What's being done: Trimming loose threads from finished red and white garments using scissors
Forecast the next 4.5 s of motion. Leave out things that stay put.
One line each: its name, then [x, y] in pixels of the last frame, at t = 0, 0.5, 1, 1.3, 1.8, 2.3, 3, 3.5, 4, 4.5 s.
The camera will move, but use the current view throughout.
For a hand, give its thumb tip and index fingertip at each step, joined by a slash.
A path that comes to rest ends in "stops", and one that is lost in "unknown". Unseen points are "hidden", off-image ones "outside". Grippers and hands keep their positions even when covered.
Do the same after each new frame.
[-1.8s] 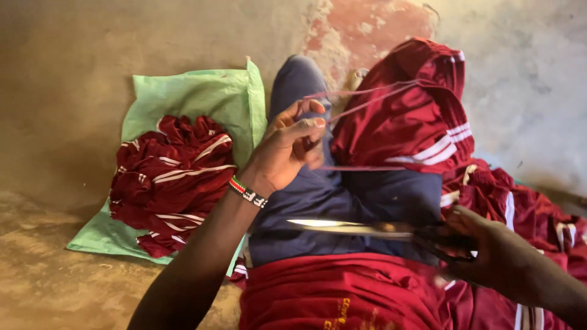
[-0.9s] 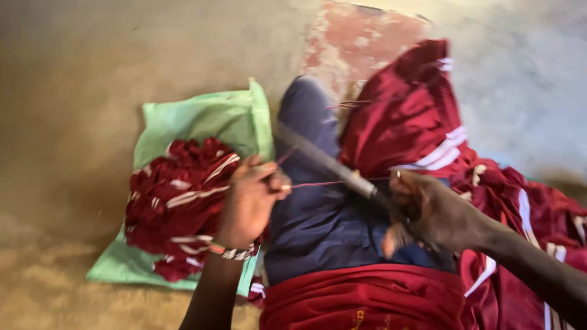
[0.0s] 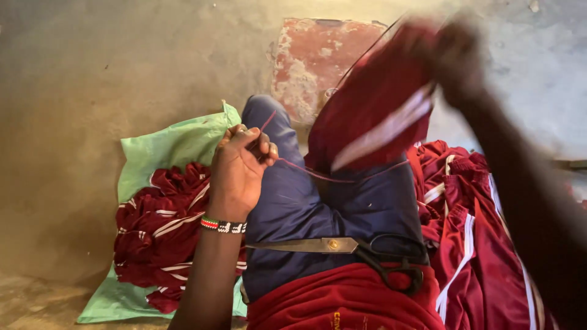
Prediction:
thin red drawstring: [316, 175] [338, 176] [397, 160] [442, 147] [397, 128] [333, 130] [326, 138] [324, 143] [323, 148] [326, 144]
bent metal threading needle: hidden hidden hidden hidden [335, 160] [324, 147] [321, 181] [325, 184] [321, 188] [318, 187]
left hand: [255, 130]/[244, 138] [296, 113]/[291, 112] [453, 107]/[463, 100] [423, 145]/[428, 144] [342, 161]/[343, 159] [331, 151]/[337, 148] [328, 150]/[324, 152] [329, 152]/[324, 154] [337, 159]/[330, 158] [333, 156]/[327, 157]

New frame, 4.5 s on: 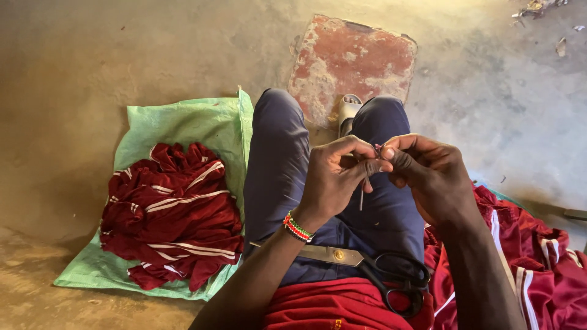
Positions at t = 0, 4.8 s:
left hand: [387, 164]/[378, 163] [124, 285]/[124, 293]

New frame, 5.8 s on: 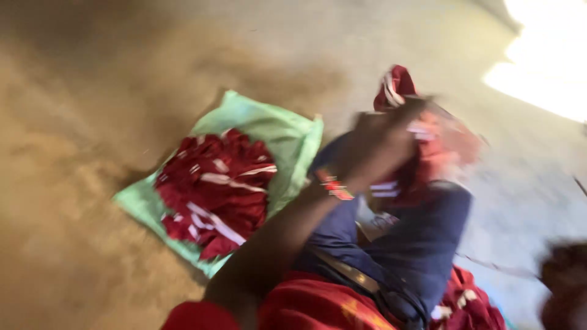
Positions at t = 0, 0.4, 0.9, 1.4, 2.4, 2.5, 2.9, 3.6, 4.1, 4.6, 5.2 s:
red garment with white stripes: [408, 151] [412, 171] [458, 206] [477, 220] [470, 233] [471, 238] [472, 241] [476, 242] [472, 248] [463, 252] [456, 246]
thin red drawstring: hidden [473, 238] hidden hidden hidden hidden hidden [532, 251] [534, 250] hidden hidden
bent metal threading needle: hidden [454, 166] [583, 176] outside [489, 220] [484, 220] [484, 220] [496, 223] [501, 226] [485, 232] hidden
left hand: [412, 131]/[436, 102] [416, 136]/[411, 133] [396, 203]/[435, 172] [435, 174]/[454, 162] [465, 228]/[506, 201] [470, 230]/[509, 204] [472, 236]/[515, 210] [473, 239]/[517, 213] [474, 243]/[517, 217] [473, 246]/[517, 225] [477, 212]/[481, 212]

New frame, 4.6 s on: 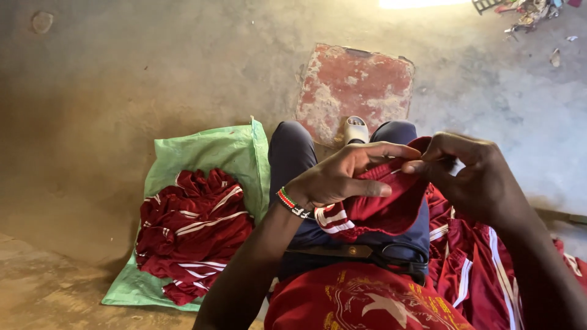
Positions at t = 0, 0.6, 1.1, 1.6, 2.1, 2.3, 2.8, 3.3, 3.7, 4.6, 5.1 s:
red garment with white stripes: [385, 202] [380, 198] [388, 165] [384, 184] [385, 170] [387, 179] [382, 183] [395, 174] [387, 190] [381, 170] [390, 189]
left hand: [385, 196]/[413, 155] [381, 158]/[385, 157] [355, 153]/[363, 144] [368, 163]/[373, 152] [375, 156]/[375, 154] [374, 168]/[378, 168] [374, 170]/[375, 165] [380, 169]/[385, 163] [381, 164]/[380, 165] [399, 155]/[389, 161] [376, 165]/[377, 163]
right hand: [413, 173]/[423, 177] [384, 151]/[392, 143] [440, 125]/[450, 137] [400, 150]/[401, 148] [412, 141]/[427, 150] [410, 147]/[426, 156] [398, 161]/[421, 158] [413, 148]/[438, 155] [392, 143]/[402, 152] [400, 167]/[410, 138] [409, 151]/[405, 158]

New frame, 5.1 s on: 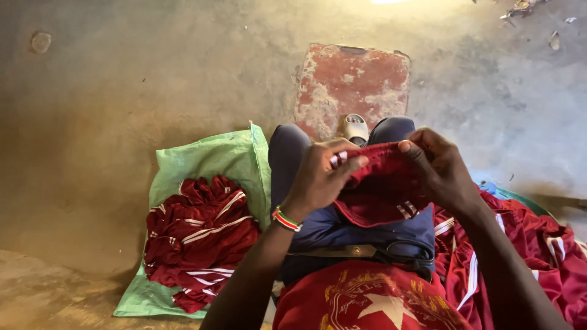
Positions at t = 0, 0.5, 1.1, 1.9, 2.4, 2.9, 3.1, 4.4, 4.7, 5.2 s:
red garment with white stripes: [382, 185] [383, 172] [385, 182] [387, 167] [382, 159] [386, 182] [386, 165] [434, 179] [429, 195] [423, 198]
left hand: [366, 162]/[367, 161] [353, 163]/[365, 154] [381, 155]/[370, 167] [381, 155]/[381, 155] [333, 154]/[352, 141] [373, 165]/[380, 155] [345, 169]/[362, 151] [426, 164]/[415, 177] [406, 179]/[406, 164] [407, 178]/[407, 167]
right hand: [400, 146]/[397, 153] [422, 145]/[427, 153] [446, 129]/[396, 154] [408, 149]/[413, 151] [414, 140]/[418, 140] [382, 164]/[380, 155] [413, 145]/[421, 148] [472, 194]/[495, 161] [457, 174]/[472, 191] [440, 175]/[436, 165]

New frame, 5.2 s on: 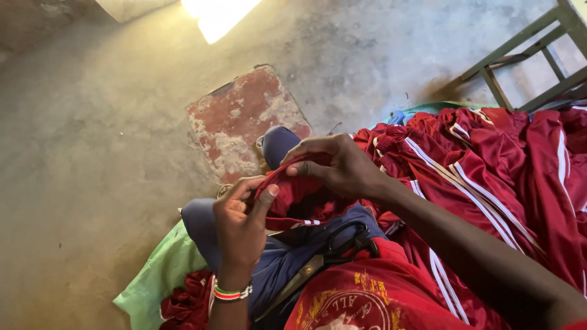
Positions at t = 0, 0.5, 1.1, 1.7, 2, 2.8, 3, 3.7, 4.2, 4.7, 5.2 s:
red garment with white stripes: [298, 197] [299, 194] [297, 188] [282, 190] [278, 199] [279, 194] [273, 191] [269, 201] [267, 211] [272, 205] [279, 198]
left hand: [275, 191]/[273, 181] [278, 197]/[271, 184] [274, 194]/[266, 179] [237, 196]/[245, 178] [248, 188]/[250, 194] [241, 191]/[246, 194] [231, 193]/[237, 190] [228, 196]/[232, 192] [236, 202]/[238, 207] [240, 196]/[243, 196] [253, 190]/[260, 193]
right hand: [292, 174]/[286, 167] [297, 174]/[289, 167] [290, 165]/[288, 159] [276, 164]/[276, 160] [259, 183]/[256, 175] [271, 170]/[268, 166] [277, 162]/[276, 159] [269, 160]/[272, 161] [259, 175]/[266, 175] [268, 183]/[270, 176] [274, 169]/[277, 165]

